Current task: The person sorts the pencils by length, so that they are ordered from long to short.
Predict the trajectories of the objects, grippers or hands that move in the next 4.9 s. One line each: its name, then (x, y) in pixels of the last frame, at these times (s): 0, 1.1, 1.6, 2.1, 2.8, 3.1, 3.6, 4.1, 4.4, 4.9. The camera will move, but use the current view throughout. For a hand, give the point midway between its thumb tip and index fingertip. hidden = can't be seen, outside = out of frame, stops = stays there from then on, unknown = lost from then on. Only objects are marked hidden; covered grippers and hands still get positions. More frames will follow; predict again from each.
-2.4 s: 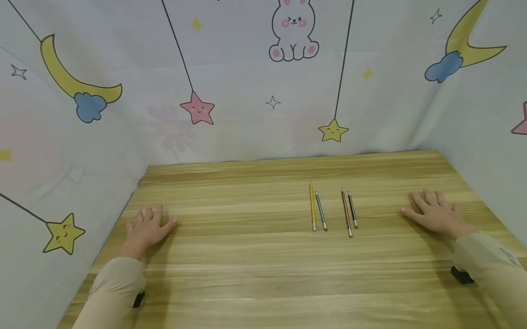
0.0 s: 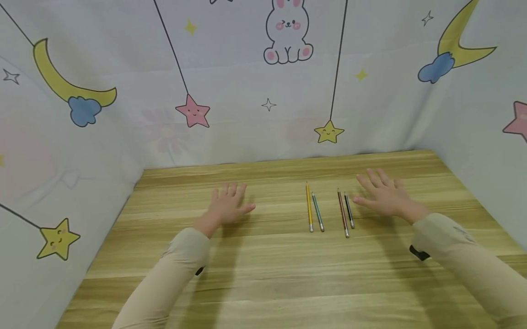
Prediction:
right hand: (350, 186) (329, 189) (331, 189) (333, 192) (332, 196) (332, 200) (332, 201) (332, 198) stops

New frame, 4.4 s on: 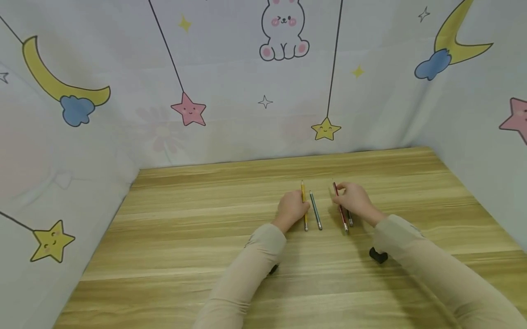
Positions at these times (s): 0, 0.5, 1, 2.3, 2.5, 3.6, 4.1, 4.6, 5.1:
yellow pencil: (304, 205) (306, 206) (305, 205) (293, 207) (286, 210) (236, 234) (231, 236) stops
red pencil: (340, 206) (341, 206) (340, 204) (308, 207) (303, 211) (275, 235) (267, 243) (262, 242) (252, 233)
left hand: (299, 204) (301, 206) (301, 203) (289, 202) (282, 206) (235, 227) (229, 230) stops
right hand: (329, 193) (330, 194) (330, 191) (300, 197) (296, 201) (266, 224) (257, 231) (252, 230) (243, 221)

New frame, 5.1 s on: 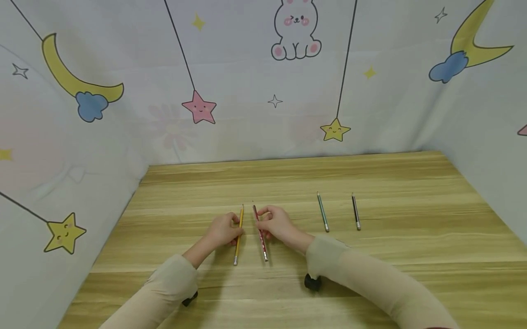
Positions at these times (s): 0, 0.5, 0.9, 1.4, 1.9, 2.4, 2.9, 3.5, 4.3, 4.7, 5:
red pencil: (260, 231) (255, 230) (254, 230) (253, 231) (248, 234) stops
left hand: (238, 226) (238, 225) (238, 225) (237, 226) (238, 226) (238, 225) (238, 226) (238, 222) (260, 217) (285, 212) (301, 208)
right hand: (252, 219) (248, 218) (247, 220) (246, 220) (243, 223) (241, 224) (242, 227) (253, 235) (284, 231) (305, 224) (319, 215)

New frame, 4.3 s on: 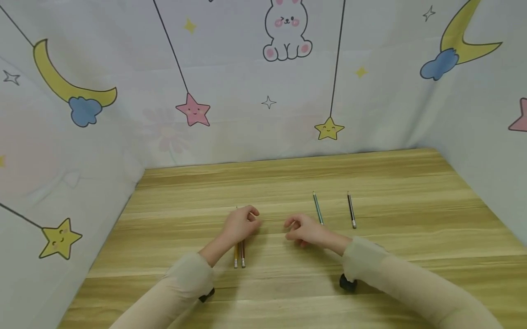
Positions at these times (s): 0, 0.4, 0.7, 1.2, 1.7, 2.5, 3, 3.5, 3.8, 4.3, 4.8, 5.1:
teal pencil: (318, 210) (318, 210) (318, 210) (318, 210) (319, 211) (321, 211) (320, 211) (319, 210) (321, 207) (326, 203) (324, 202) (320, 204)
black pencil: (351, 209) (351, 209) (351, 209) (351, 209) (356, 210) (359, 210) (359, 209) (359, 210) (355, 207) (346, 201) (334, 201) (327, 203)
left hand: (256, 218) (280, 212) (296, 207) (312, 203) (316, 199) (317, 203) (314, 203) (315, 206) (318, 202) (321, 198) (318, 198) (315, 201)
right hand: (280, 231) (300, 224) (314, 214) (328, 200) (339, 194) (348, 197) (349, 198) (348, 198) (345, 195) (337, 190) (328, 190) (322, 193)

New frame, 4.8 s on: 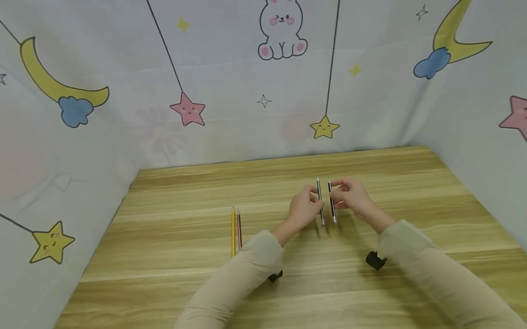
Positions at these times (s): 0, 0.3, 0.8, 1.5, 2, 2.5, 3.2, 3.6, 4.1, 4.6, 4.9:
teal pencil: (320, 201) (317, 203) (308, 206) (275, 213) (265, 216) (259, 222) (254, 232) (252, 240) stops
black pencil: (332, 200) (326, 203) (318, 208) (312, 214) (313, 215) (313, 216) (315, 218) (316, 218) (315, 219) stops
left hand: (315, 197) (312, 199) (303, 201) (272, 209) (262, 213) (256, 218) (252, 226) (249, 229) stops
right hand: (325, 189) (319, 191) (310, 197) (304, 202) (304, 203) (305, 204) (306, 206) (306, 206) (306, 207) stops

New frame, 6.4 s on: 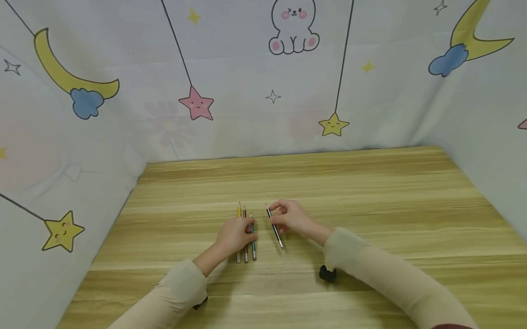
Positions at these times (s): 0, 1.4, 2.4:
black pencil: (274, 226) (264, 233) (260, 240)
right hand: (265, 214) (255, 223) (254, 225)

